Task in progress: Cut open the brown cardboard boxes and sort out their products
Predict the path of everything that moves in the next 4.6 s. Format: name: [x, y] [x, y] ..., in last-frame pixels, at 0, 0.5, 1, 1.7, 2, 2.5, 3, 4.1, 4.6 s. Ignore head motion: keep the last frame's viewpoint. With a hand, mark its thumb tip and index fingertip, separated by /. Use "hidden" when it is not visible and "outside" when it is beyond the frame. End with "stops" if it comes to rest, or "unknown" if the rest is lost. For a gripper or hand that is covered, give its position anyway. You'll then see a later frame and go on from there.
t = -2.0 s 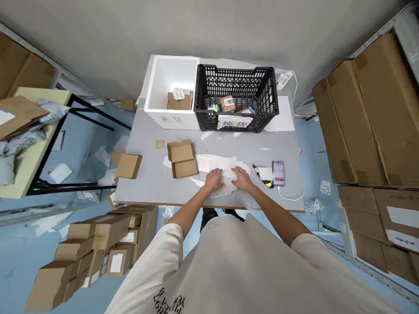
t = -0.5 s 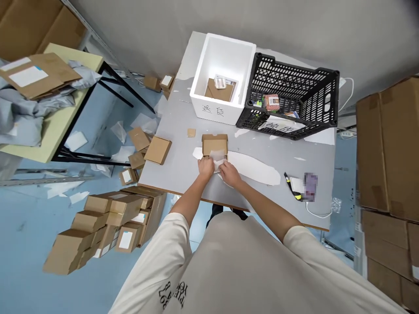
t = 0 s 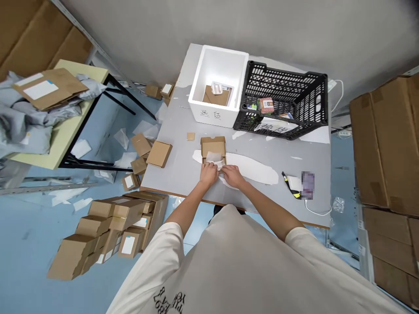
white foam wrapping sheet: [216, 164] [223, 172] stops
white foam wrapping sheet: [295, 183] [295, 183] [294, 182] [287, 183] [269, 183] [268, 181] [259, 183] [257, 176] [264, 177]
left hand: [217, 171]/[217, 169] [268, 180]/[271, 176] [296, 193]/[297, 184] [289, 191]/[290, 183] [271, 191]/[274, 183] [274, 191]/[274, 173] [257, 188]/[258, 179] [256, 187]/[257, 178] [260, 190]/[261, 184]
right hand: [226, 174]/[220, 171] [281, 183]/[280, 178] [300, 192]/[301, 185] [299, 192]/[296, 183] [281, 191]/[279, 184] [280, 185]/[275, 181] [272, 190]/[269, 183] [267, 186]/[265, 180] [277, 187]/[275, 185]

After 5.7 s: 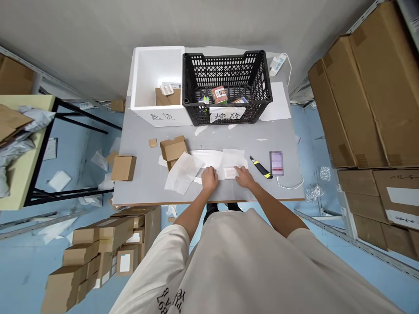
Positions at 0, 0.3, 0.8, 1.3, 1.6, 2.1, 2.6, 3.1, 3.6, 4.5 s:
white foam wrapping sheet: [230, 163] [233, 163] [230, 164] [228, 167] [228, 166] [232, 168] [228, 172] [187, 166] [169, 165] [179, 167]
small white packet with red print: [230, 173] [232, 173] [230, 174] [230, 174] [232, 174] [252, 175] stops
left hand: [215, 174]/[216, 172] [227, 175]/[230, 168] [224, 170]/[223, 173] [223, 184]/[224, 168] [222, 184]/[224, 168] [223, 183]/[225, 170] [222, 179]/[225, 177] [187, 175]/[191, 170] [172, 175]/[175, 171] [212, 173]/[217, 169]
right hand: [237, 177]/[235, 167] [237, 176]/[235, 168] [238, 175]/[240, 181] [232, 179]/[232, 166] [235, 179]/[235, 167] [256, 180]/[258, 169] [235, 180]/[235, 169] [199, 175]/[196, 164] [178, 174]/[177, 169] [253, 182]/[253, 172]

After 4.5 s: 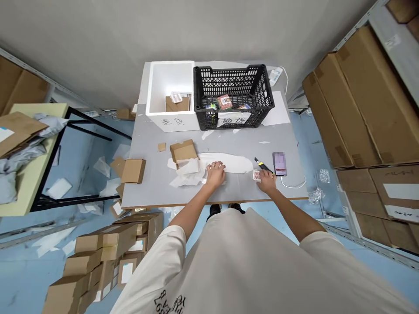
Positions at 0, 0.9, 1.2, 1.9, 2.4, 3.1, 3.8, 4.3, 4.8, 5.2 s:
small white packet with red print: [257, 175] [258, 173] [257, 168] [252, 167] [247, 159] [248, 161] [236, 156] [206, 134] [184, 106] [184, 106]
left hand: [222, 172]/[226, 169] [263, 183]/[265, 167] [266, 178]/[262, 164] [255, 178]/[259, 168] [254, 165]/[248, 160] [256, 161]/[255, 163] [242, 159]/[242, 161] [193, 143]/[197, 143] [164, 143]/[168, 142] [169, 162]/[166, 161]
right hand: [259, 182]/[259, 172] [270, 182]/[268, 171] [272, 178]/[269, 165] [266, 167]/[262, 164] [263, 167]/[262, 166] [264, 166]/[260, 164] [254, 161]/[252, 157] [204, 135]/[209, 136] [176, 111]/[180, 110] [199, 158]/[201, 158]

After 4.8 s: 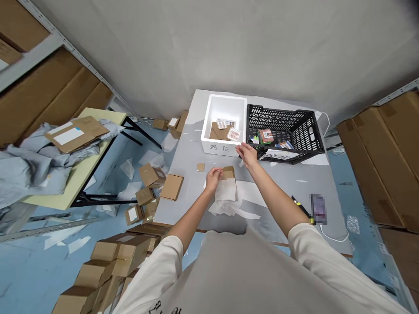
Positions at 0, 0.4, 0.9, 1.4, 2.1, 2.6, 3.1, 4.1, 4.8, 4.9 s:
small brown cardboard box: [227, 179] [227, 179] [223, 184] [185, 188] [153, 199] [153, 199] [153, 199] hidden hidden hidden
small brown cardboard box: [172, 187] [172, 187] [172, 187] [172, 187] [172, 187] [171, 188] [184, 194] [268, 207] [275, 204] [274, 204]
white foam wrapping sheet: [223, 206] [223, 206] [230, 212] [198, 222] hidden hidden hidden hidden hidden hidden
white foam wrapping sheet: [226, 191] [226, 191] [229, 201] [193, 213] [103, 233] hidden hidden hidden hidden hidden
left hand: [220, 171]/[222, 169] [213, 186]/[209, 184] [225, 204]/[215, 193] [188, 220]/[173, 216] [115, 237]/[103, 232] [162, 210]/[159, 204] [175, 208]/[173, 200] [263, 214]/[258, 206] [270, 202]/[264, 198] [269, 202]/[264, 199]
right hand: [239, 146]/[241, 145] [244, 188]/[244, 188] [238, 201]/[237, 199] [199, 213]/[198, 205] [144, 208]/[146, 199] [172, 188]/[174, 179] [187, 198]/[188, 195] [284, 215]/[283, 209] [293, 205]/[291, 202] [293, 205]/[290, 202]

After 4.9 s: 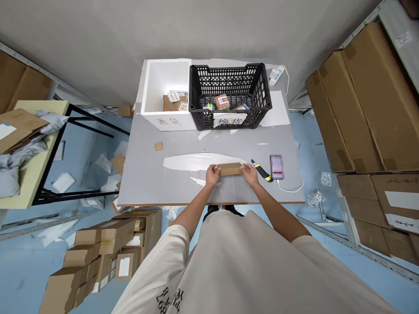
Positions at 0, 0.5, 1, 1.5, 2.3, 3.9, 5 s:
left hand: [220, 168]/[217, 166] [221, 173]/[218, 165] [223, 172]/[219, 163] [224, 169]/[220, 164] [222, 177]/[221, 171] unknown
right hand: [241, 166]/[242, 165] [242, 169]/[242, 166] [240, 169]/[242, 163] [244, 168]/[246, 163] [245, 175]/[244, 170] [245, 176]/[246, 168] [243, 165]/[243, 164]

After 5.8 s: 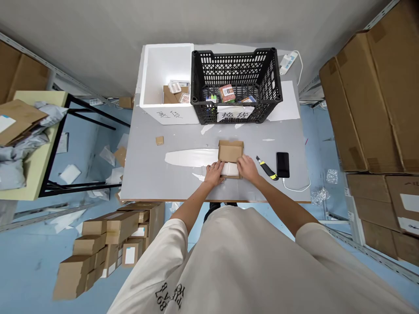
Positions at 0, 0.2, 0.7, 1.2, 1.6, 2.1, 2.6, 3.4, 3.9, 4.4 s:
white foam-wrapped product: [231, 169] [228, 171] [229, 170] [253, 166] [265, 167] stops
white foam-wrapped product: hidden hidden hidden [228, 170] [228, 170] [228, 170] [224, 169] [224, 170] [253, 170] [252, 170]
left hand: [226, 180]/[225, 164] [225, 179]/[224, 163] [223, 178]/[223, 162] [223, 178]/[223, 163] [223, 178]/[224, 163] [223, 179]/[224, 163] [221, 179]/[219, 171] [219, 179]/[219, 170] [220, 179]/[219, 172] [219, 179]/[220, 173]
right hand: [238, 164]/[235, 162] [231, 172]/[226, 171] [233, 172]/[231, 173] [261, 173]/[260, 169] [272, 170]/[272, 169] [264, 167]/[265, 161] [228, 172]/[228, 169] [228, 170]/[230, 166] [257, 171]/[259, 167] [247, 176]/[244, 172]

